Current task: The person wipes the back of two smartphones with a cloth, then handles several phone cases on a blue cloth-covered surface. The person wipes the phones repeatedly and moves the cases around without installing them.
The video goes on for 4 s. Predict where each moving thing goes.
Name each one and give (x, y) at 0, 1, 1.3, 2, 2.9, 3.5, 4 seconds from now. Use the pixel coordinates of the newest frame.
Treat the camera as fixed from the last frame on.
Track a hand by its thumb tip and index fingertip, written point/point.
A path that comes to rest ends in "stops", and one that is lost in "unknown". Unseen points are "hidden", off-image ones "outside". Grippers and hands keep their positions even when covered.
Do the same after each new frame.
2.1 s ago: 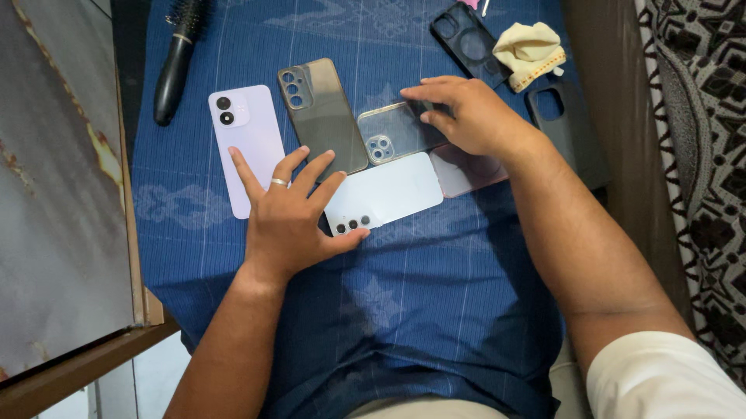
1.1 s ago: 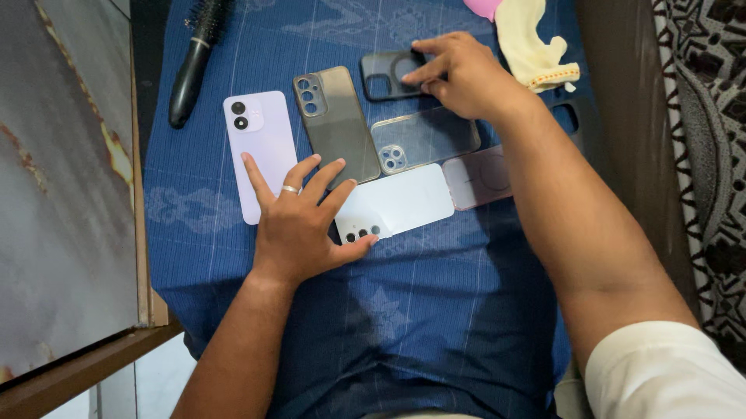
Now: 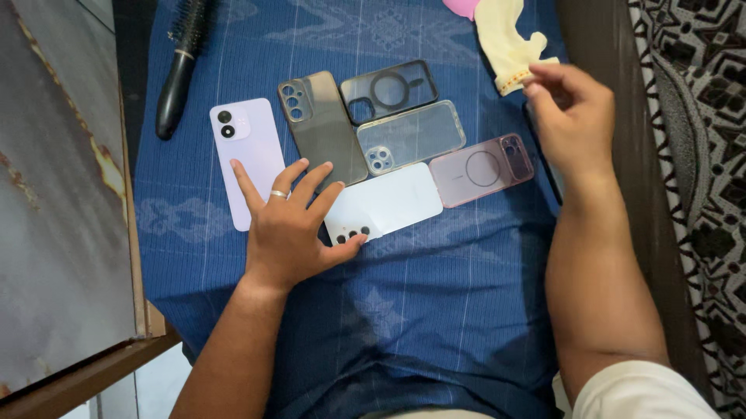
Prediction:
solid dark gray phone case: (541, 149) (541, 149) (563, 144) (403, 87) stops
left hand: (363, 237)/(338, 190) (362, 239)/(341, 189) (345, 212)/(322, 175) (342, 216)/(323, 180) (347, 220)/(331, 186) (343, 218)/(328, 188) (343, 217)/(326, 183)
right hand: (531, 84)/(532, 65) (355, 31)/outside (553, 163)/(588, 128) (438, 107)/(399, 59) (415, 92)/(434, 46) (453, 89)/(462, 44) (507, 85)/(531, 55)

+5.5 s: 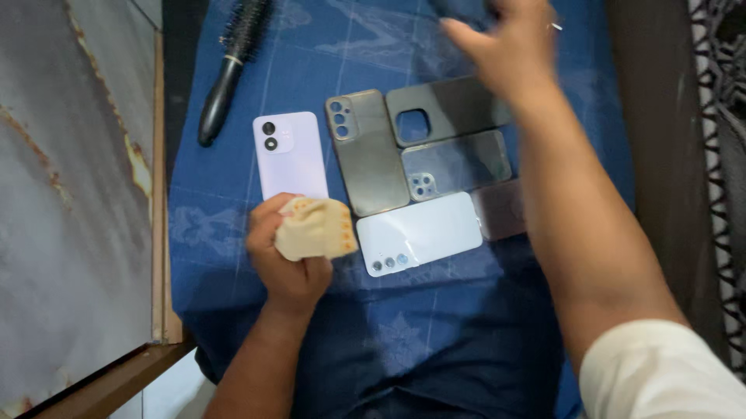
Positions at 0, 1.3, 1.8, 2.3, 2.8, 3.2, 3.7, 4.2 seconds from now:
cream cloth with orange trim: (315, 228) (350, 230) (352, 229) (268, 218) (265, 218) (270, 221) (273, 221) (278, 221)
left hand: (312, 226)/(284, 212) (313, 224)/(302, 205) (315, 221)/(303, 201) (261, 217)/(226, 202) (259, 218)/(211, 208) (264, 223)/(212, 213) (267, 220)/(224, 207) (270, 217)/(237, 203)

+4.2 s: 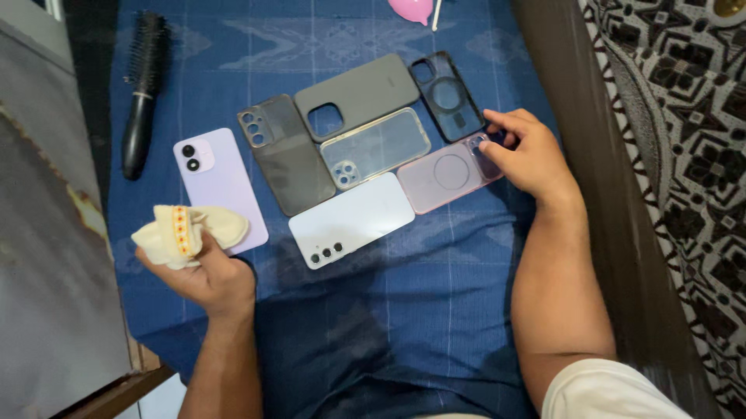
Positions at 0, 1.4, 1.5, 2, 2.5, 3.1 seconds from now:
left hand: (199, 233)/(161, 226) (199, 225)/(175, 217) stops
right hand: (483, 146)/(484, 111) (431, 77)/(444, 54) (431, 81)/(444, 53) (436, 83)/(450, 48) (452, 111)/(459, 81) (451, 110)/(457, 84)

